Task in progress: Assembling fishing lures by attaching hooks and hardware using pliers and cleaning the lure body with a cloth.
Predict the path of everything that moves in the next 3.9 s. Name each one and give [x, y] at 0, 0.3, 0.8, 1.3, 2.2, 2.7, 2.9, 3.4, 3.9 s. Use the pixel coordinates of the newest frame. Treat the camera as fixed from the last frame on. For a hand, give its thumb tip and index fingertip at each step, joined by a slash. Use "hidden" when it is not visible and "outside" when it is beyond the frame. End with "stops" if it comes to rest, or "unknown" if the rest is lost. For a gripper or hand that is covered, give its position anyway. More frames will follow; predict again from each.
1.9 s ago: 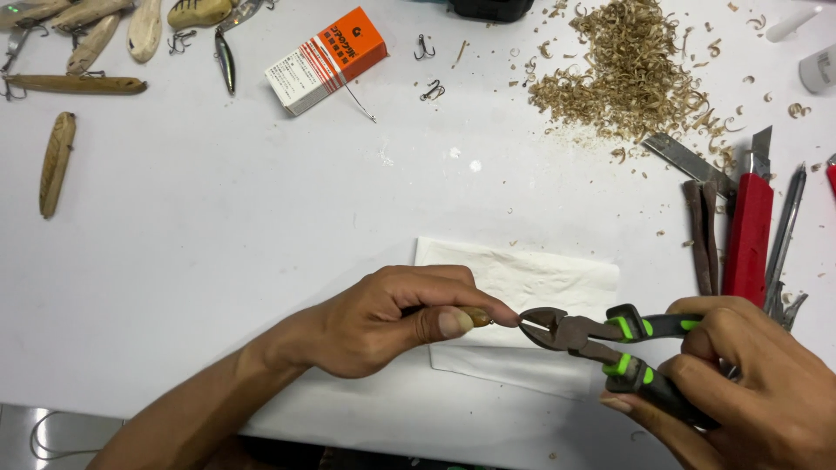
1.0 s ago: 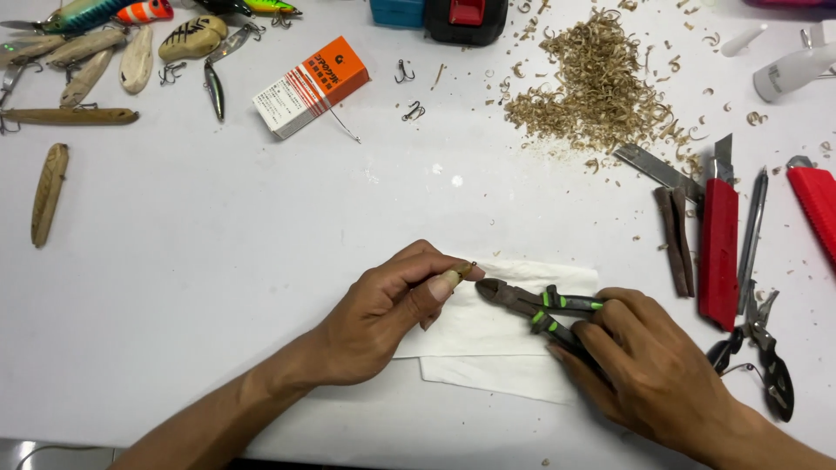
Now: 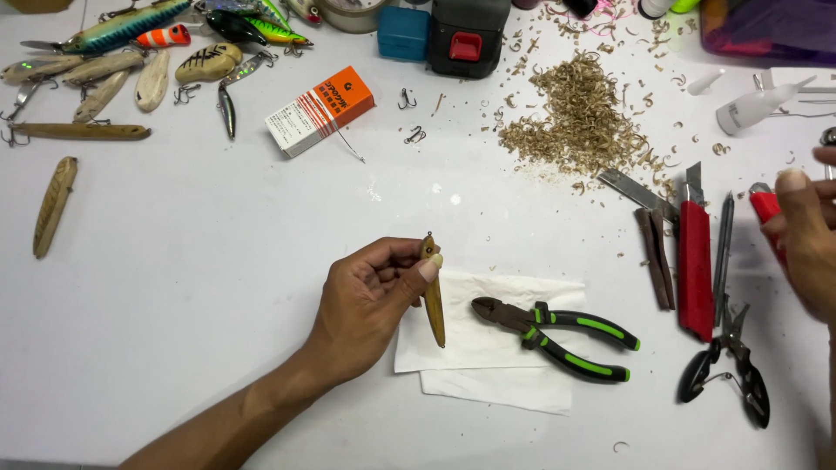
slim wooden lure body: [432, 292] [434, 295] [430, 299] [439, 313] [446, 309] stops
small white glue bottle: [752, 108] [752, 108] [725, 112] [555, 248] [495, 334] [489, 337] stops
left hand: [433, 266]/[440, 255] [437, 271]/[444, 263] [439, 287]/[443, 278] [444, 301]/[454, 291] [449, 329]/[453, 301] stops
right hand: [800, 167]/[818, 146] [766, 118]/[814, 99] [753, 84]/[765, 126] [627, 239]/[614, 248] [516, 346]/[525, 306] [514, 348]/[523, 311] stops

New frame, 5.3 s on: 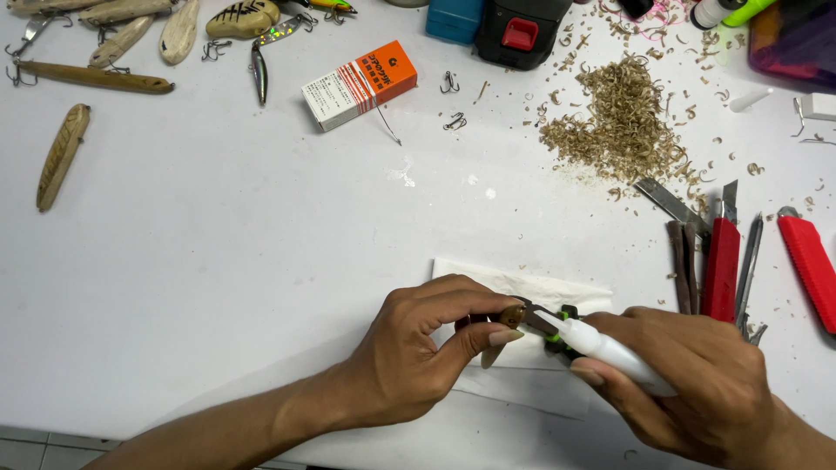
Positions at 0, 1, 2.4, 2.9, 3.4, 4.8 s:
slim wooden lure body: [503, 329] [511, 309] [509, 297] [503, 314] [497, 327] [505, 349]
small white glue bottle: [611, 352] [812, 150] stops
crumpled white tissue: hidden hidden hidden hidden [824, 420] [580, 346]
left hand: [502, 327]/[519, 308] [511, 321]/[500, 261] [507, 313]/[500, 249] [505, 314]/[497, 243] [502, 325]/[495, 252] [513, 355]/[509, 282]
right hand: [577, 365]/[594, 325] [819, 133]/outside unknown

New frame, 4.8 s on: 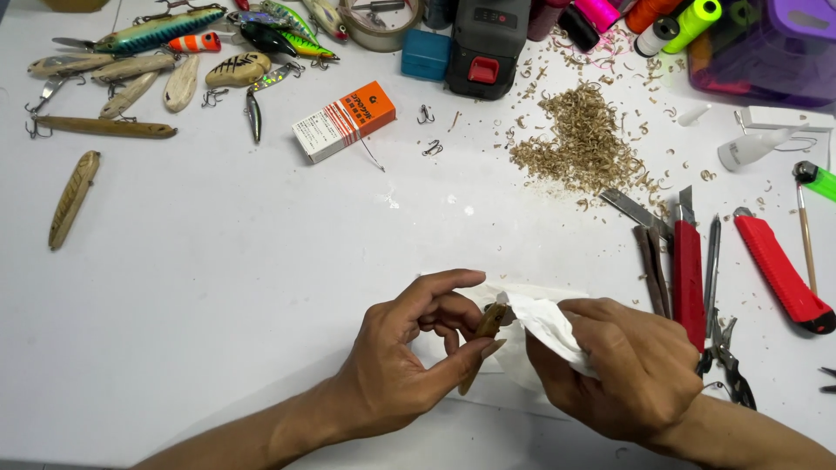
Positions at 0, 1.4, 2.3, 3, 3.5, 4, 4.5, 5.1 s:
slim wooden lure body: [483, 341] [477, 345] [491, 327] [493, 329] [495, 328] [481, 332] [482, 328] hidden
crumpled white tissue: [549, 333] [523, 321] [556, 316] [570, 305] [571, 316] [542, 319] [526, 325] [503, 317]
left hand: [491, 346]/[482, 280] [491, 347]/[480, 276] [490, 346]/[483, 275] [489, 344]/[484, 277] [491, 344]/[485, 277] [485, 335]/[476, 272] [482, 335]/[477, 270] [480, 329]/[473, 266]
right hand: [537, 324]/[564, 318] [519, 342]/[543, 327] [585, 286]/[537, 264] [606, 261]/[540, 264] [606, 262]/[536, 265] [554, 329]/[558, 285] [532, 336]/[528, 291] [524, 329]/[504, 286]

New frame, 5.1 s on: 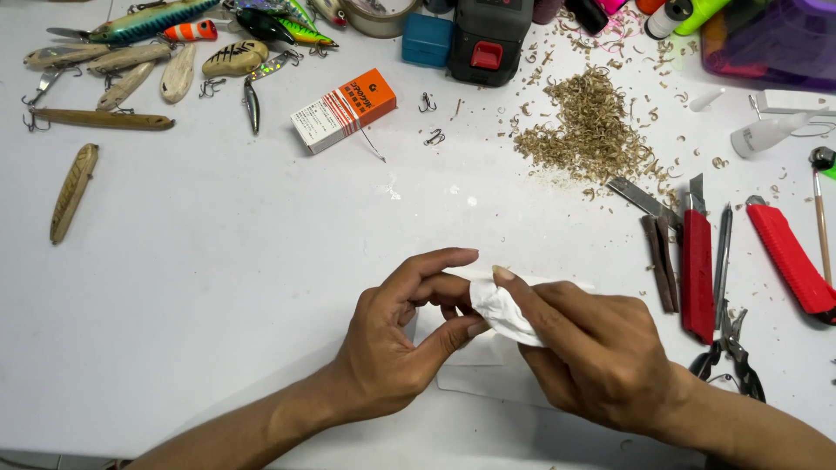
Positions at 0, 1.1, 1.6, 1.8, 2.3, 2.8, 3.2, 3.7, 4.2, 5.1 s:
slim wooden lure body: hidden [460, 302] [461, 300] [464, 305] [462, 306] [461, 288] [481, 261] [486, 289] [499, 290] [502, 310]
green and black cutting pliers: [555, 328] [555, 328] [555, 328] [555, 328] [555, 328] [555, 328] [555, 328] [563, 299] [580, 248] [581, 248]
crumpled white tissue: [503, 311] [680, 353] [765, 299] [799, 278] outside stops
flat folded white paper towel: [507, 352] [507, 352] [507, 352] [507, 352] [507, 352] [507, 352] [507, 352] [522, 308] [533, 246] [538, 247]
left hand: [481, 322]/[474, 257] [465, 294]/[449, 236] [469, 286]/[453, 238] [473, 289]/[457, 244] [474, 292]/[465, 254] [473, 274]/[470, 242] [482, 273]/[484, 224] [479, 294]/[496, 261] [482, 322]/[509, 313] [423, 275]/[467, 258]
right hand: [526, 322]/[506, 278] [672, 318]/[670, 264] unknown

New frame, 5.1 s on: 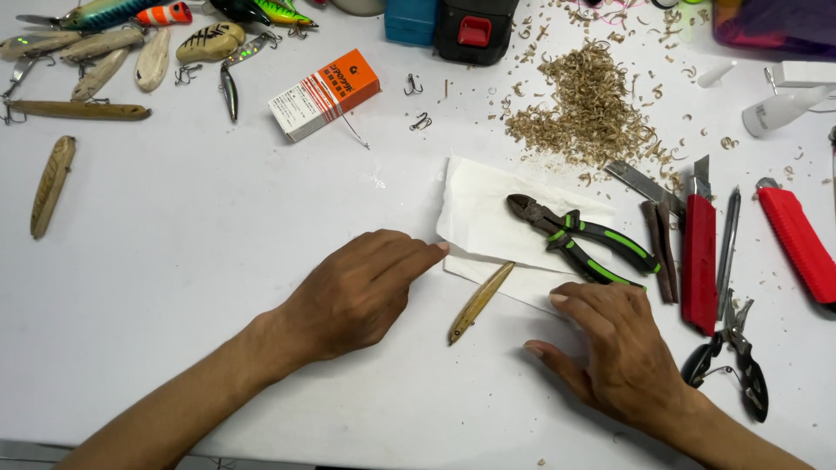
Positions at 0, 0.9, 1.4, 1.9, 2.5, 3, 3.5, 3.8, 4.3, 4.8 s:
black split-ring pliers: [729, 346] [729, 346] [729, 346] [758, 336] [799, 339] [808, 298] [706, 271] [694, 238] [704, 183] [694, 192]
small treble hook: [421, 121] [421, 121] [421, 121] [421, 121] [421, 121] [440, 109] [497, 142] [521, 166] [590, 224] [574, 243]
left hand: [399, 267]/[442, 250] [470, 308]/[485, 275] [423, 143]/[421, 130] [422, 109]/[399, 120] [433, 108]/[417, 104] [437, 103]/[430, 108] [497, 127]/[488, 133] [525, 149]/[511, 163] [576, 218]/[589, 206] [572, 231]/[583, 215]
right hand: [530, 345]/[556, 302] [530, 351]/[550, 291] [770, 249]/[784, 234] [684, 380]/[773, 310] [761, 379]/[822, 297] [813, 300]/[749, 278] [686, 311]/[630, 250] [650, 275]/[619, 224] [617, 231]/[615, 184] [583, 246]/[591, 213]

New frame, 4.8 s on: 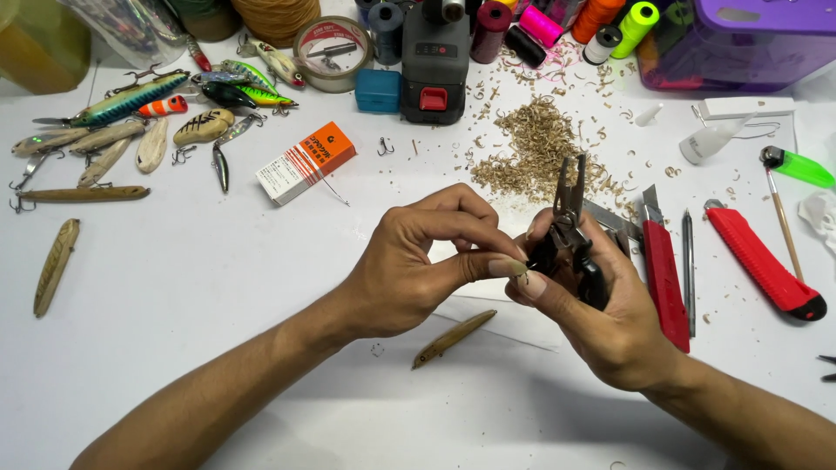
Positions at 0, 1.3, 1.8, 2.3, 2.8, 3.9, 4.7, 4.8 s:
black split-ring pliers: [566, 232] [573, 240] [546, 295] [549, 304] [559, 305] [550, 334] stops
small treble hook: [524, 275] [514, 274] [508, 300] [509, 305] [511, 308] [510, 304] stops
left hand: [511, 267]/[519, 252] [496, 277]/[500, 262] [482, 283]/[500, 279] [492, 315]/[517, 315] [492, 314]/[512, 320] [499, 307]/[506, 321] stops
right hand: [528, 278]/[533, 248] [533, 278]/[533, 245] [544, 301]/[517, 274] [538, 310]/[520, 284] [532, 305]/[523, 289] [553, 349]/[531, 362] [544, 346]/[529, 360] [545, 347]/[530, 361]

